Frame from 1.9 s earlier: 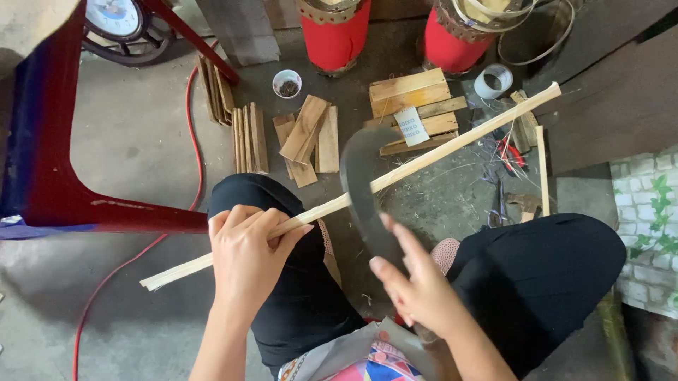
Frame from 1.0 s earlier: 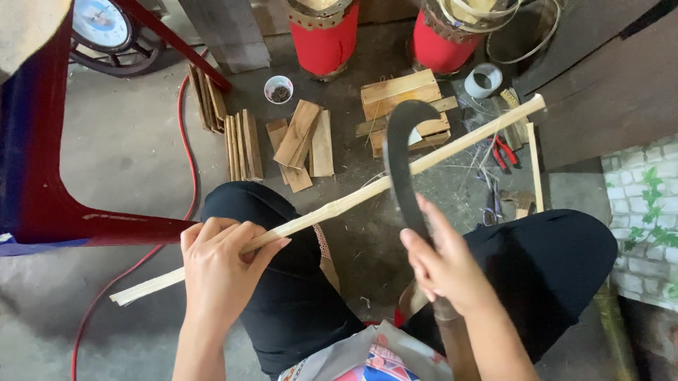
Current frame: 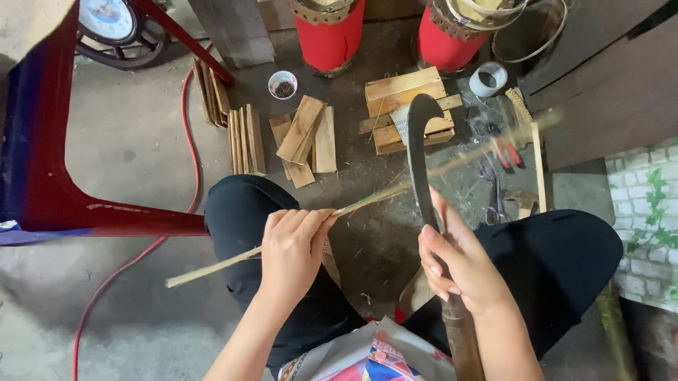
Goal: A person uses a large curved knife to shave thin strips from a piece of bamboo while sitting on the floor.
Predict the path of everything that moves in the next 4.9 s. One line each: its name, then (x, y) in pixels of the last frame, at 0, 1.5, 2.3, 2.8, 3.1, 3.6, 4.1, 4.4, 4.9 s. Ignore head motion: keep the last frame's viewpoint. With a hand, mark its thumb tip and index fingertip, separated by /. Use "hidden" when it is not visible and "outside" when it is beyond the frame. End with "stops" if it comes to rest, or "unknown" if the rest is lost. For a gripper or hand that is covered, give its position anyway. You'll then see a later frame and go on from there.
large curved knife with wooden handle: (431, 224) (369, 255) (362, 263) (381, 251) (397, 245) (365, 257) (408, 226) (391, 236) (415, 228)
long thin bamboo strip: (362, 203) (359, 209) (358, 204) (350, 208) (348, 207) (341, 205) (329, 211) (325, 214) (326, 208)
left hand: (334, 217)/(332, 216) (305, 243)/(319, 237) (302, 238)/(313, 232) (299, 238)/(311, 229) (302, 233)/(315, 225) (297, 233)/(312, 225) (288, 235)/(302, 228) (288, 240)/(303, 229) (285, 226)/(297, 217)
right hand: (425, 227)/(421, 183) (359, 274)/(371, 217) (355, 283)/(366, 223) (373, 272)/(389, 225) (386, 256)/(401, 206) (355, 274)/(362, 222) (394, 231)/(404, 192) (383, 244)/(391, 204) (402, 227)/(417, 197)

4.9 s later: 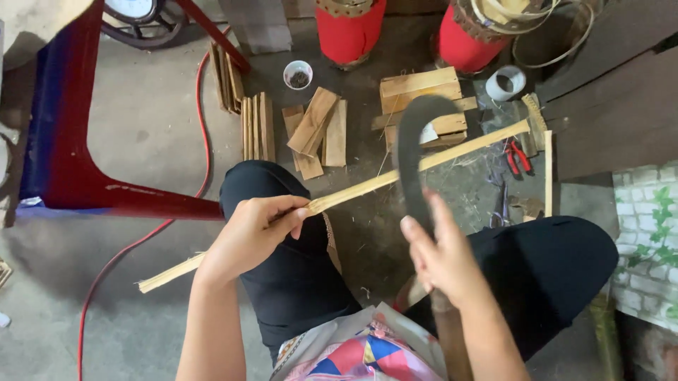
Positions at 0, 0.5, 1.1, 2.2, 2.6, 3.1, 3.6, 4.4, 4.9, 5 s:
large curved knife with wooden handle: (422, 222) (416, 228) (413, 230) (411, 230) (405, 230) (379, 248) (381, 247) (397, 242) (424, 231) (405, 234)
long thin bamboo strip: (337, 198) (347, 199) (369, 196) (310, 210) (308, 208) (309, 206) (325, 195) (285, 200) (238, 210) (238, 211)
left hand: (297, 213)/(308, 205) (297, 216)/(308, 210) (335, 209)/(340, 209) (300, 222)/(305, 219) (298, 214)/(301, 215) (302, 214)/(304, 210) (313, 207)/(310, 209) (281, 218)/(290, 191) (246, 226)/(256, 198) (245, 226)/(256, 199)
right hand: (410, 221)/(425, 193) (403, 228)/(415, 187) (397, 229)/(411, 186) (394, 235)/(417, 183) (390, 239)/(409, 189) (364, 262)/(377, 207) (369, 264)/(382, 209) (382, 252)/(395, 206) (407, 235)/(426, 198) (388, 245)/(405, 204)

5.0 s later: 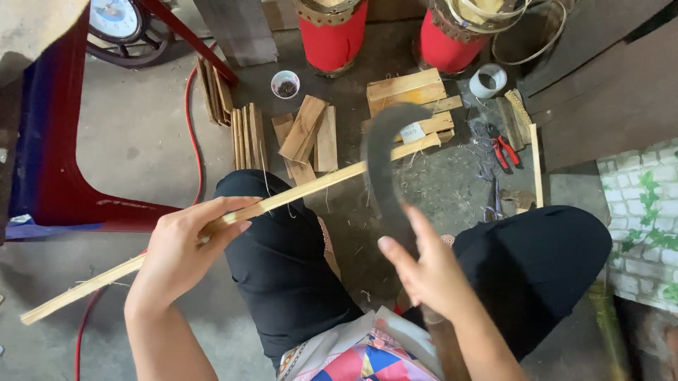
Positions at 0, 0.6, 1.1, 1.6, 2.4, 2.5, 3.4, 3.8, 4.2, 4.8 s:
large curved knife with wooden handle: (402, 233) (427, 226) (458, 225) (401, 245) (410, 232) (433, 230) (429, 233) (412, 235) (434, 224) (460, 221)
long thin bamboo strip: (235, 218) (230, 224) (235, 223) (251, 216) (229, 230) (226, 232) (217, 238) (243, 227) (325, 210) (363, 201)
left hand: (243, 232)/(252, 205) (242, 239)/(251, 208) (246, 238)/(252, 212) (244, 234)/(269, 206) (240, 241)/(264, 217) (238, 240)/(259, 216) (251, 241)/(270, 219) (270, 231)/(285, 205) (318, 224)/(330, 200) (293, 237)/(276, 205)
right hand: (385, 244)/(400, 203) (411, 232)/(424, 196) (439, 224)/(446, 188) (387, 266)/(401, 212) (397, 248)/(413, 203) (415, 236)/(435, 197) (412, 233)/(429, 205) (395, 242)/(410, 211) (426, 225)/(425, 185) (452, 213)/(459, 174)

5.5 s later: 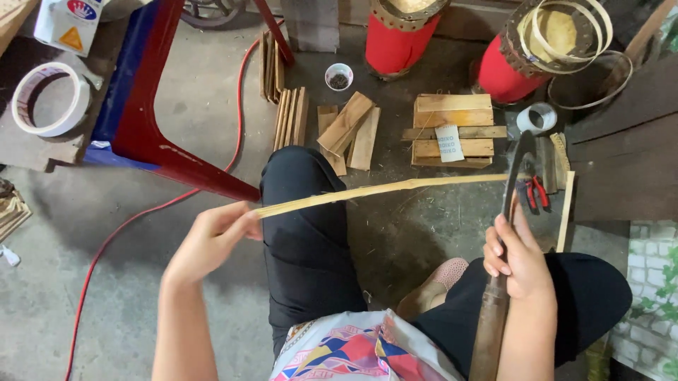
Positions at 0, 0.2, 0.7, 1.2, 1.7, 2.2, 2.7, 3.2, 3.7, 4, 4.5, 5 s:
large curved knife with wooden handle: (503, 241) (476, 246) (399, 247) (397, 249) (392, 251) (394, 257) (393, 259) (399, 254) (400, 246) (397, 248) (390, 255) (398, 247)
long thin bamboo strip: (379, 189) (372, 193) (416, 184) (437, 181) (436, 181) (434, 182) (433, 184) (438, 184) (432, 183) stops
left hand: (254, 218)/(254, 236) (305, 208)/(306, 229) (344, 200)/(350, 226) (361, 201)/(373, 216) (358, 200)/(370, 215) (359, 200)/(372, 206) (362, 199)/(370, 207) (368, 194)/(380, 206) (364, 191)/(366, 217) (357, 186)/(362, 223) (357, 191)/(368, 209) (355, 189)/(361, 216)
right hand: (501, 219)/(504, 187) (471, 226)/(464, 202) (398, 252)/(385, 224) (397, 260)/(380, 221) (389, 257)/(374, 223) (397, 269)/(373, 229) (399, 273)/(372, 235) (400, 264)/(378, 228) (405, 246)/(393, 217) (398, 244)/(396, 225) (389, 266)/(372, 234) (401, 245)/(390, 225)

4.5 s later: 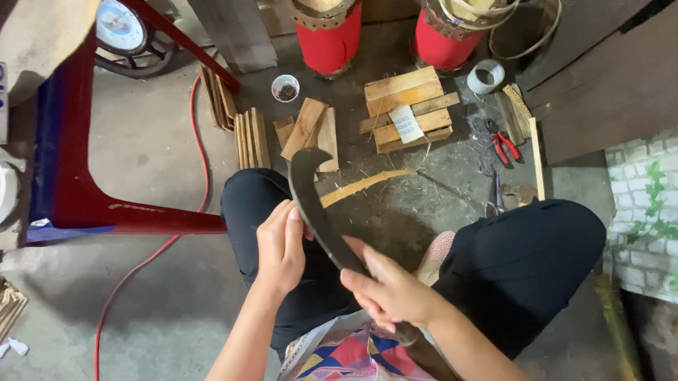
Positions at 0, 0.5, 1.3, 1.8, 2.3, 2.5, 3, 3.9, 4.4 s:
large curved knife with wooden handle: (349, 262) (361, 251) (348, 261) (375, 251) (378, 250) (386, 248) (398, 248) (397, 245) (401, 242)
left hand: (296, 210)/(314, 224) (294, 209)/(308, 232) (294, 207)/(311, 215) (279, 204)/(299, 235) (281, 203)/(300, 234) (282, 203)/(301, 234) (280, 204)/(300, 234) (295, 200)/(314, 232) (298, 206)/(304, 224)
right hand: (346, 274)/(330, 245) (359, 249)/(352, 230) (340, 271)/(323, 248) (362, 235)/(366, 219) (363, 235)/(355, 219) (374, 224)/(364, 215) (381, 213)/(371, 211) (379, 223)/(363, 205) (388, 221)/(375, 207)

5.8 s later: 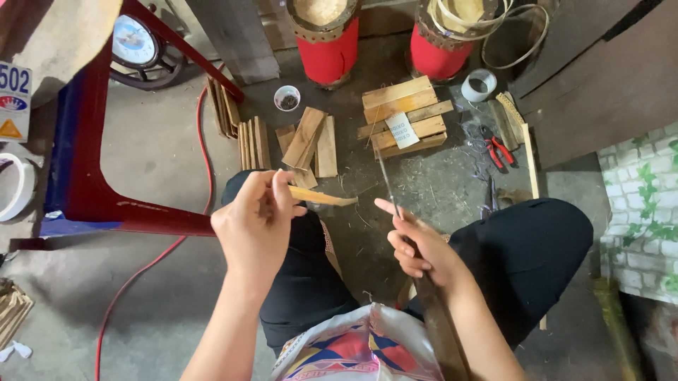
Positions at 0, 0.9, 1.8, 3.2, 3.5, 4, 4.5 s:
large curved knife with wooden handle: (407, 239) (363, 253) (417, 238) (425, 225) (480, 210) (537, 217) (572, 233)
long thin bamboo strip: (316, 197) (345, 171) (305, 200) (405, 193) (464, 186) (533, 179) (391, 123)
left hand: (283, 175)/(291, 182) (293, 173)/(296, 147) (253, 181)/(265, 158) (322, 172)/(320, 139) (411, 226)/(408, 206) (452, 230)/(452, 220) (384, 142)/(390, 145)
right hand: (397, 215)/(378, 202) (356, 265)/(336, 233) (413, 222)/(388, 203) (423, 211)/(397, 209) (485, 201)/(444, 192) (552, 211)/(501, 192) (597, 209)/(545, 192)

